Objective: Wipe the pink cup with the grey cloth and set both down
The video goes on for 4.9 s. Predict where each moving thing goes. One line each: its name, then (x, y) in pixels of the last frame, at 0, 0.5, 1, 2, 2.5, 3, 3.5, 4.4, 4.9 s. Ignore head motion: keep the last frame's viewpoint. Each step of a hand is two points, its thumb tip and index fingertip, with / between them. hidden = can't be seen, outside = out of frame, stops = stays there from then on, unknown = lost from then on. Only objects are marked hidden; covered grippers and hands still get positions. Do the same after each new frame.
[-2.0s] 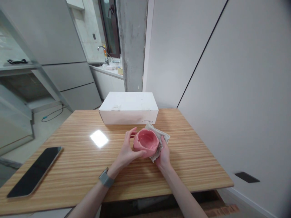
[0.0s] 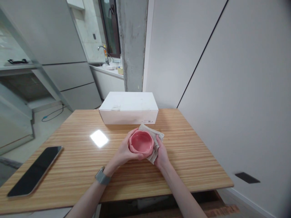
pink faceted cup: (141, 144) (141, 139) (142, 142) (139, 140) (144, 142) (139, 140) (131, 134) (168, 138) (174, 135)
grey cloth: (155, 140) (156, 140) (155, 140) (153, 141) (157, 139) (151, 151) (153, 148) (185, 165) (186, 163)
left hand: (144, 155)/(138, 129) (140, 143)/(135, 129) (144, 153)/(137, 129) (143, 146)/(134, 128) (144, 151)/(136, 128) (144, 151)/(132, 128) (132, 135)/(127, 128) (171, 142)/(161, 129) (175, 140)/(169, 126)
right hand: (154, 135)/(145, 134) (158, 134)/(151, 130) (156, 135)/(147, 133) (154, 134)/(146, 132) (158, 135)/(151, 133) (151, 137)/(143, 136) (162, 139)/(153, 137) (187, 147)/(187, 146) (187, 145)/(186, 144)

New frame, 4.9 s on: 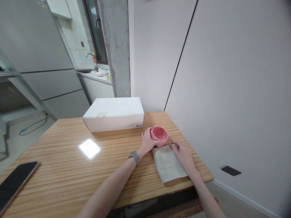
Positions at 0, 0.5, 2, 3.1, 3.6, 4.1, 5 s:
pink faceted cup: (159, 136) (159, 135) (158, 135) (161, 134) (127, 136) (91, 139) (90, 138)
grey cloth: (170, 163) (170, 161) (170, 161) (170, 161) (170, 161) (170, 161) (164, 163)
left hand: (161, 142)/(155, 128) (161, 140)/(156, 126) (118, 171)/(116, 178) (171, 141)/(158, 124) (132, 138)/(122, 124) (98, 138)/(83, 131) (137, 163)/(140, 155)
right hand: (172, 145)/(172, 144) (173, 144)/(173, 142) (131, 171)/(131, 177) (134, 175)/(132, 178) (133, 171)/(132, 179) (132, 171)/(130, 179) (155, 174)/(153, 171)

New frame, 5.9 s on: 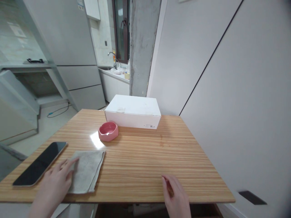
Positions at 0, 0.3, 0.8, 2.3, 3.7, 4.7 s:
pink faceted cup: (108, 131) (108, 131) (108, 131) (108, 131) (108, 131) (136, 134)
left hand: (73, 167)/(78, 158) (118, 169)/(119, 169) (130, 170)/(128, 176) (130, 170)/(128, 178) (126, 152)/(123, 153) (141, 137)/(135, 125)
right hand: (164, 181)/(162, 178) (149, 171)/(148, 175) (144, 170)/(144, 177) stops

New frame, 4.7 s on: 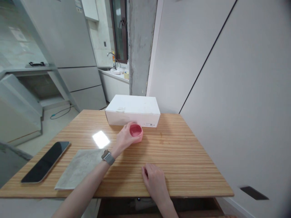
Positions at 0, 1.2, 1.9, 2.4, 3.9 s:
grey cloth: (80, 168) (90, 165) (141, 174) (150, 171) (138, 144)
left hand: (141, 135)/(135, 123) (100, 173)/(104, 164) (162, 199)/(166, 195) (138, 141)/(130, 123) unknown
right hand: (145, 168)/(145, 174) (140, 170)/(140, 180) (152, 163)/(147, 172) (157, 161)/(151, 159) (139, 160)/(131, 146)

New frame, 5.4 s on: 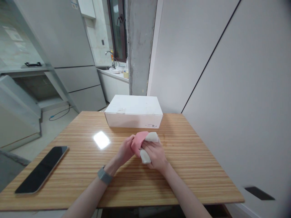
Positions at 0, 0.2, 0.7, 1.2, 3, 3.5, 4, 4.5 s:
pink faceted cup: (139, 143) (131, 155) (144, 143) (133, 157) (134, 153) (141, 142) (132, 137) (140, 146)
grey cloth: (149, 146) (142, 157) (153, 144) (143, 158) (145, 157) (152, 145) (148, 142) (144, 162)
left hand: (136, 137)/(142, 138) (134, 136)/(141, 142) (139, 144)/(144, 138) (138, 141)/(141, 141) (137, 140)/(141, 140) (140, 146)/(139, 136) (134, 138)/(130, 132) (131, 135)/(136, 131)
right hand: (143, 158)/(138, 145) (139, 168)/(132, 156) (149, 154)/(142, 146) (139, 168)/(133, 160) (139, 166)/(133, 158) (145, 156)/(141, 143) (151, 145)/(146, 139) (150, 137)/(140, 137)

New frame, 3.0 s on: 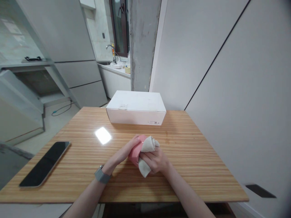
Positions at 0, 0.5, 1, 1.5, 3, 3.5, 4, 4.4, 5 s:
pink faceted cup: (137, 150) (144, 140) (134, 134) (142, 143) (147, 146) (146, 141) (147, 141) (146, 139) (151, 139)
grey cloth: (148, 154) (155, 142) (151, 139) (147, 159) (159, 137) (161, 139) (160, 140) (161, 140) (165, 140)
left hand: (139, 137)/(143, 137) (143, 143)/(142, 133) (136, 135)/(132, 129) (133, 132)/(138, 128) (148, 153)/(143, 133) (151, 150)/(142, 129) (146, 145)/(140, 128) (152, 151)/(141, 128) (148, 143)/(141, 128)
right hand: (142, 163)/(135, 155) (148, 153)/(144, 140) (154, 142)/(148, 137) (153, 134)/(142, 134) (159, 131)/(151, 131) (162, 133)/(156, 129) (162, 133)/(156, 131) (163, 133)/(157, 130) (167, 135)/(160, 131)

